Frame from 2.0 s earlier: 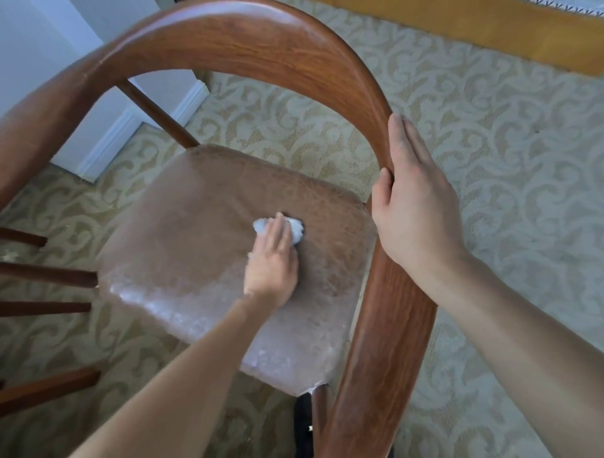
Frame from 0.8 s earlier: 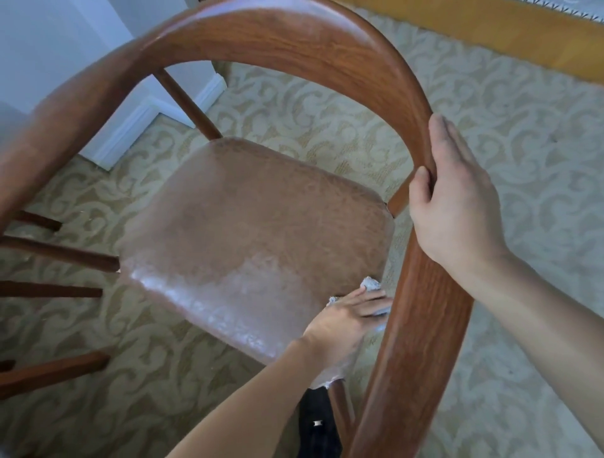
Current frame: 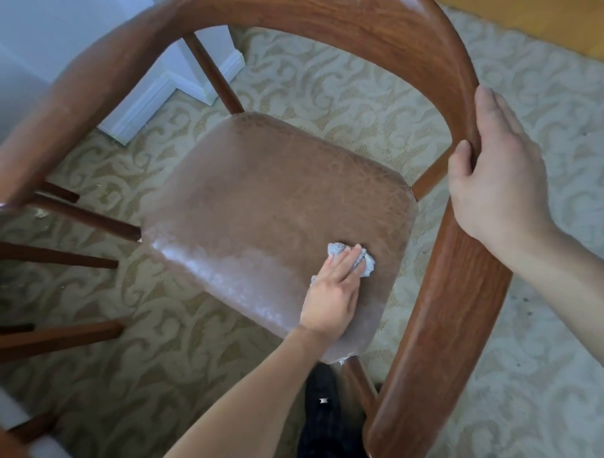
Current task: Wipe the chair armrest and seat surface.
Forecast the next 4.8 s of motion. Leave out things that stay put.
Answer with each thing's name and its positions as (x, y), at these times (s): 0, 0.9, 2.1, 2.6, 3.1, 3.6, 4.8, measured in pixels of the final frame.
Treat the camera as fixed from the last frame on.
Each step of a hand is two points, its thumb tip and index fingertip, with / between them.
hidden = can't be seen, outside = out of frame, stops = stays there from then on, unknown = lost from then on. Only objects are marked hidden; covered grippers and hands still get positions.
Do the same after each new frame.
gray cloth rag: (353, 259) (314, 271) (365, 324) (338, 301) (235, 243) (340, 296) (306, 303)
left hand: (353, 280)/(361, 262) (311, 296)/(322, 273) (370, 342)/(373, 341) (324, 312)/(341, 299) (231, 260)/(242, 245) (336, 322)/(350, 301) (301, 343)/(316, 302)
right hand: (474, 139)/(497, 83) (479, 138)/(504, 82) (476, 139)/(501, 84) (477, 139)/(500, 84) (472, 137)/(497, 80) (459, 160)/(502, 83) (462, 184)/(487, 121)

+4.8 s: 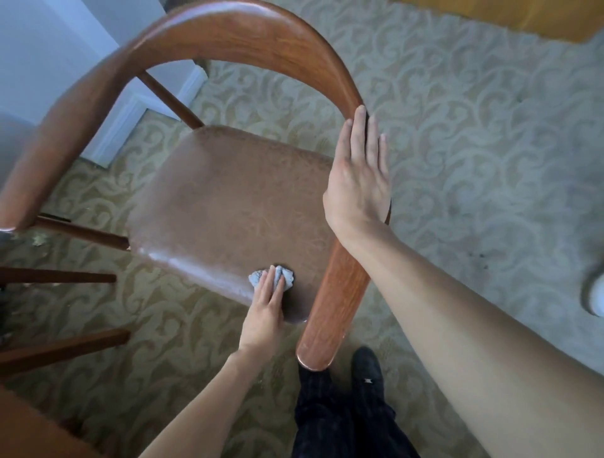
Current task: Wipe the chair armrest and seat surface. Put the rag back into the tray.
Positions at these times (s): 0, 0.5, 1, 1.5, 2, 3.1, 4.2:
gray cloth rag: (272, 278) (196, 240) (301, 301) (303, 291) (188, 136) hidden hidden
left hand: (272, 310)/(279, 276) (194, 271)/(197, 235) (299, 336)/(307, 292) (290, 309)/(313, 290) (164, 81)/(221, 94) unknown
right hand: (353, 165)/(358, 117) (356, 171)/(359, 116) (351, 173)/(358, 116) (350, 177)/(356, 121) (237, 59)/(268, 54) unknown

